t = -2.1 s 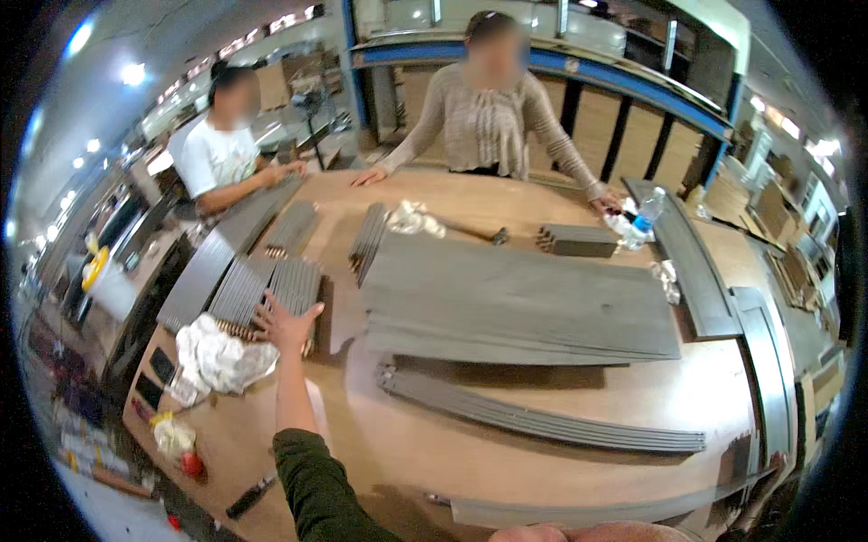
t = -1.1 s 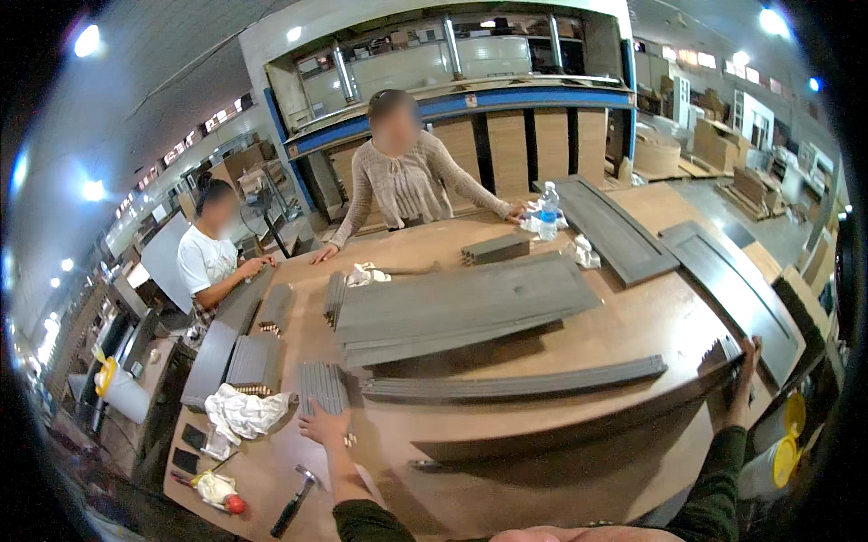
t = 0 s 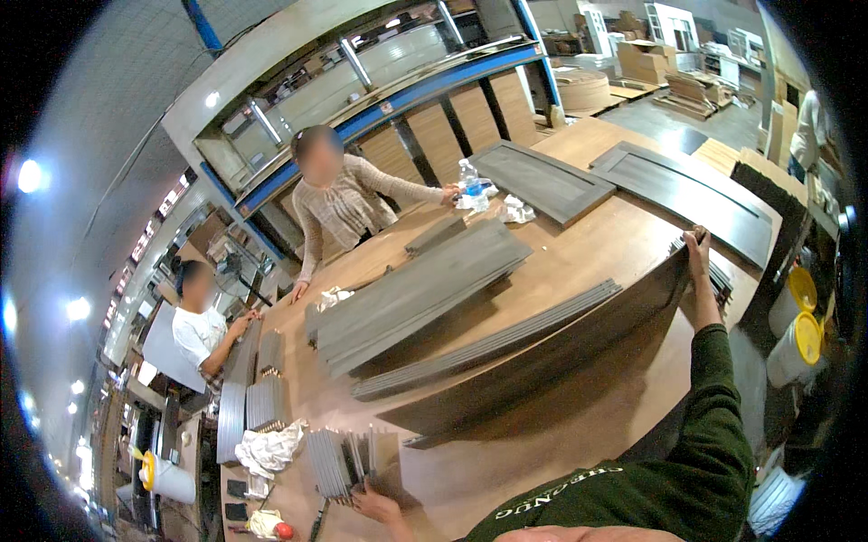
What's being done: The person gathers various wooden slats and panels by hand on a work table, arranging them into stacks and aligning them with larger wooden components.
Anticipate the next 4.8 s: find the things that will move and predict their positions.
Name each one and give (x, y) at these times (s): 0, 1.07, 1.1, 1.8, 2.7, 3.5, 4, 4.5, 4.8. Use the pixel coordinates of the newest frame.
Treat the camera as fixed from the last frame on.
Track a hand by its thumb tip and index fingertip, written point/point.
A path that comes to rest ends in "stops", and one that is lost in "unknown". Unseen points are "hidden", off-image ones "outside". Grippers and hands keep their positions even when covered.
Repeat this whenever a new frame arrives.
bundle of short grey doweled slats: (339, 461) (323, 473) stops
short grey doweled slat: hidden (343, 460) (345, 456) (353, 425) (379, 427) (380, 441) (386, 432) (379, 430) (375, 430)
long grey door panel with partial frame: (563, 366) (559, 359) (562, 357) (561, 369) (578, 375) (580, 389) (548, 368) (532, 370) (533, 370)
left hand: (368, 488)/(363, 486) (371, 469)/(336, 453) (376, 462)/(338, 447) (387, 426)/(357, 415) (399, 431)/(369, 421) (400, 436)/(365, 431) (405, 430)/(370, 418) (391, 424)/(364, 416) (382, 425)/(359, 418)
right hand: (682, 230)/(690, 229) (689, 225)/(695, 219) (692, 224)/(697, 218) (700, 228)/(704, 222) (710, 224)/(710, 226) (712, 238)/(714, 238) (699, 223)/(705, 218) (695, 218)/(704, 209) (703, 217)/(707, 209)

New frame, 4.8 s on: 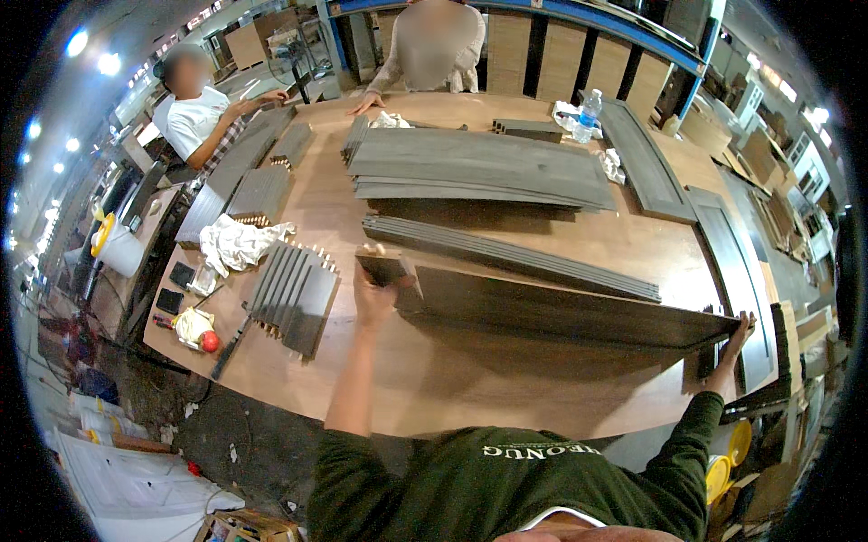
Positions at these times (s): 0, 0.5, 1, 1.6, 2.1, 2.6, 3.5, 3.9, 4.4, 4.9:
short grey doweled slat: (389, 275) (398, 273) hidden hidden (398, 269) (402, 267) hidden hidden (390, 275) (405, 266)
long grey door panel with partial frame: (563, 312) (562, 305) (584, 316) (588, 307) (578, 311) (585, 307) (571, 310) (583, 303) (586, 314) (587, 304)
left hand: (400, 274)/(380, 253) (422, 271)/(393, 247) (403, 283)/(386, 256) (404, 282)/(382, 256) (418, 273)/(397, 249) (428, 273)/(401, 243) (412, 292)/(395, 268) (400, 279)/(383, 253) (398, 264)/(381, 247) (429, 271)/(405, 247)
right hand: (747, 313)/(751, 311) (731, 257)/(758, 254) (345, 282)/(339, 247) (349, 289)/(332, 245) (472, 283)/(476, 267) (468, 283)/(473, 269) (344, 292)/(344, 251) (348, 282)/(332, 229) (483, 291)/(484, 263) (487, 281)/(488, 259)

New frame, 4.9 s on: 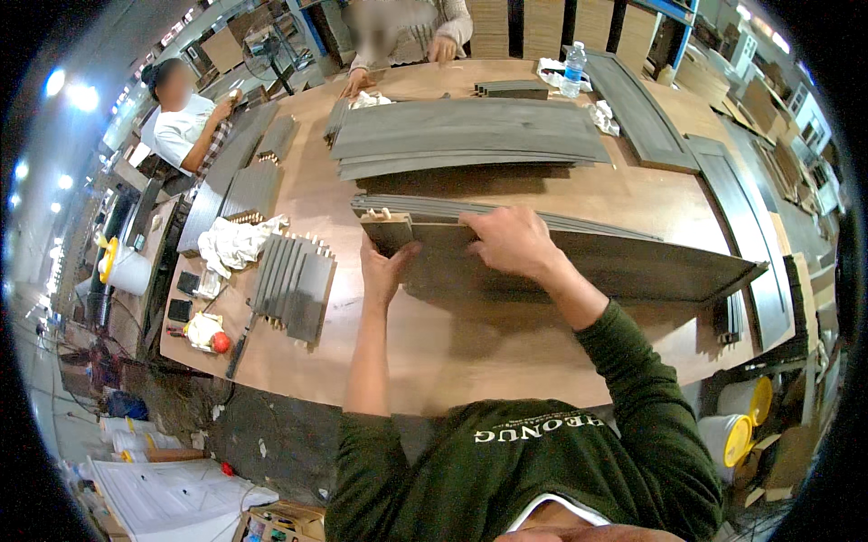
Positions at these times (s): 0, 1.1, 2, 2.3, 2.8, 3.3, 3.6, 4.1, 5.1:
short grey doweled slat: (391, 241) (374, 261) (333, 284) (312, 283) (337, 276) (343, 264) (336, 258) stops
long grey door panel with partial frame: (583, 263) (581, 282) (562, 295) (565, 290) (562, 288) (541, 270) (522, 266) (521, 265) (512, 279)
left hand: (414, 244)/(389, 223) (391, 256)/(370, 239) (349, 284)/(321, 272) (314, 278)/(283, 274) (351, 267)/(328, 263) (359, 258)/(335, 241) (354, 245)/(336, 236) (359, 242)/(340, 235) (358, 255)/(331, 245)
right hand: (474, 247)/(472, 225) (747, 293)/(747, 285) (737, 271)/(743, 269) (758, 267)/(760, 266) (740, 272)/(746, 273) (739, 253)/(744, 258) (743, 252)/(745, 252) (748, 256)/(746, 249) (748, 262)/(747, 265)

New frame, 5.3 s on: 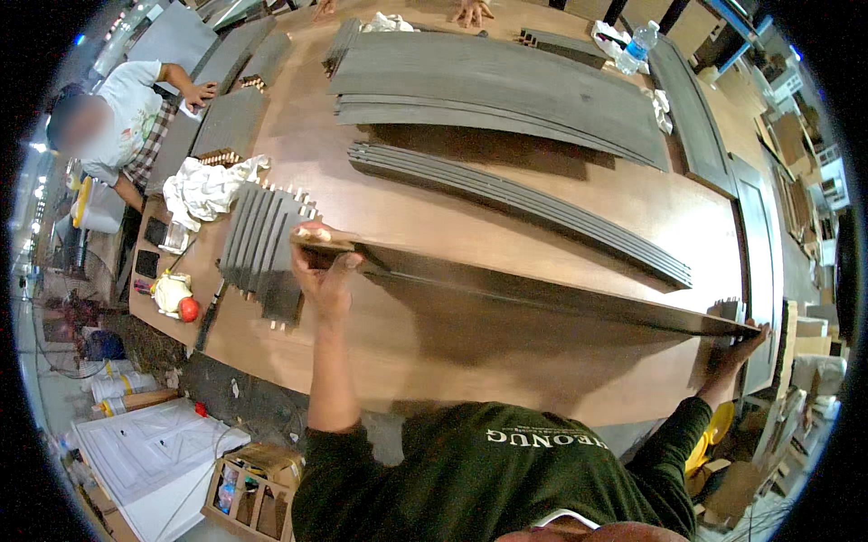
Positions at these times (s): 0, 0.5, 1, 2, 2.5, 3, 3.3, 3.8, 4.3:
short grey doweled slat: (332, 252) (323, 251) (331, 249) (349, 248) (338, 257) (367, 272) (344, 245) (329, 253) (342, 259)
long grey door panel with partial frame: (542, 294) (553, 280) (552, 276) (562, 300) (586, 319) (583, 302) (541, 308) (538, 305) (561, 325)
left hand: (356, 249)/(319, 231) (325, 251)/(300, 226) (331, 244)/(304, 225) (370, 238)/(339, 214) (375, 244)/(334, 212) (378, 237)/(348, 213) (371, 233)/(339, 208) (354, 239)/(328, 217) (221, 288)/(213, 285)
right hand: (767, 327)/(754, 319) (763, 324)/(758, 317) (764, 327)/(761, 318) (772, 295)/(785, 310) (244, 275)/(231, 193) (272, 249)/(273, 197) (448, 279)/(458, 202) (474, 273)/(485, 216) (366, 246)/(391, 236)

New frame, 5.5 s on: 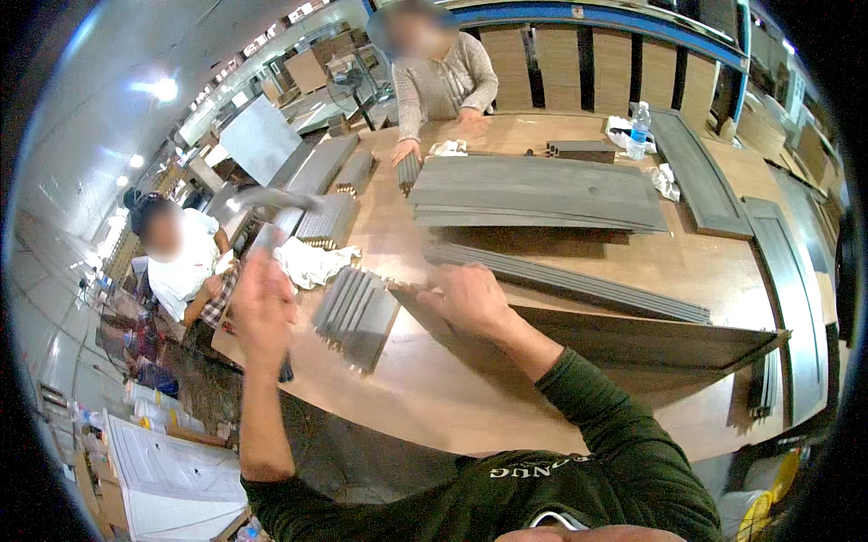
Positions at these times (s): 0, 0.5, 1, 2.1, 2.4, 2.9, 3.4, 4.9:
short grey doweled slat: (415, 304) (419, 302) (402, 308) (414, 307) (415, 304) (405, 345) hidden hidden
long grey door panel with partial frame: (590, 343) (593, 347) (577, 341) (576, 338) (554, 342) (568, 366) (688, 370) (681, 368)
black-handled claw hammer: (269, 271) (267, 269) (356, 318) (330, 368) (331, 396) (324, 390) hidden hidden
long grey grooved rail: hidden hidden hidden hidden hidden hidden (583, 293) (683, 278)
left hand: (277, 265)/(286, 252) (284, 276)/(287, 273) (322, 306)/(316, 299) (313, 341)/(315, 335) (317, 367)/(298, 363) (410, 318)/(416, 310) (471, 288)/(482, 275) (541, 288)/(565, 232)
right hand: (427, 297)/(436, 288) (419, 296)/(439, 295) (414, 300)/(431, 298) (428, 295)/(442, 291) (486, 303)/(490, 279) (614, 380)/(638, 375) (610, 386)/(635, 383) (620, 352)/(628, 340)

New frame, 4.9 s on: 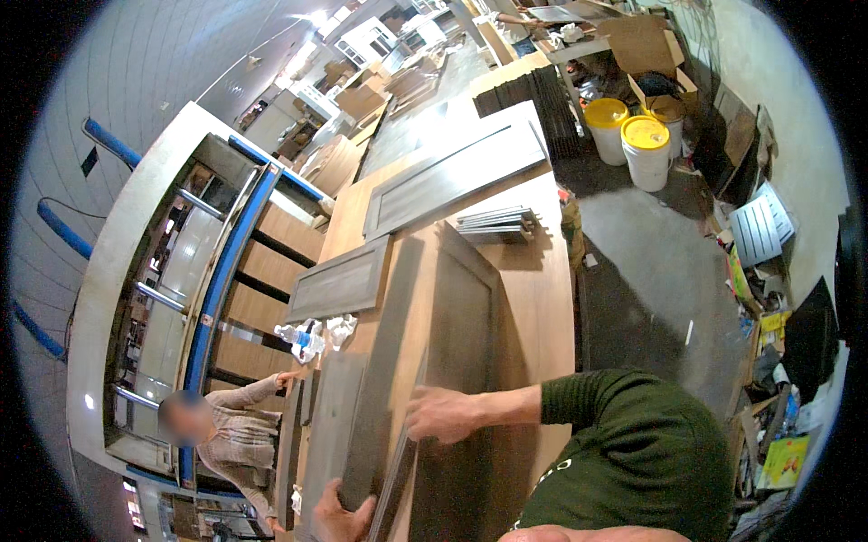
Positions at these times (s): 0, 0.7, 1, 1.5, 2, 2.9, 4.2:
long grey door panel with partial frame: (458, 373) (446, 363) (451, 363) (441, 368) (445, 365) (434, 379) (410, 478)
long grey grooved rail: (381, 373) (383, 342) (388, 342) (393, 344) (400, 341) (396, 372) (376, 468)
left hand: (372, 503)/(333, 478) (376, 476)/(337, 450) (378, 483)/(337, 455) (383, 486)/(345, 459) (388, 491)/(354, 463) (396, 496)/(362, 473) outside
right hand: (435, 441)/(423, 436) (420, 428)/(407, 426) (419, 434)/(404, 428) (454, 260)/(473, 225) (422, 196)/(421, 206) (395, 250)/(404, 248) (384, 523)/(370, 518)

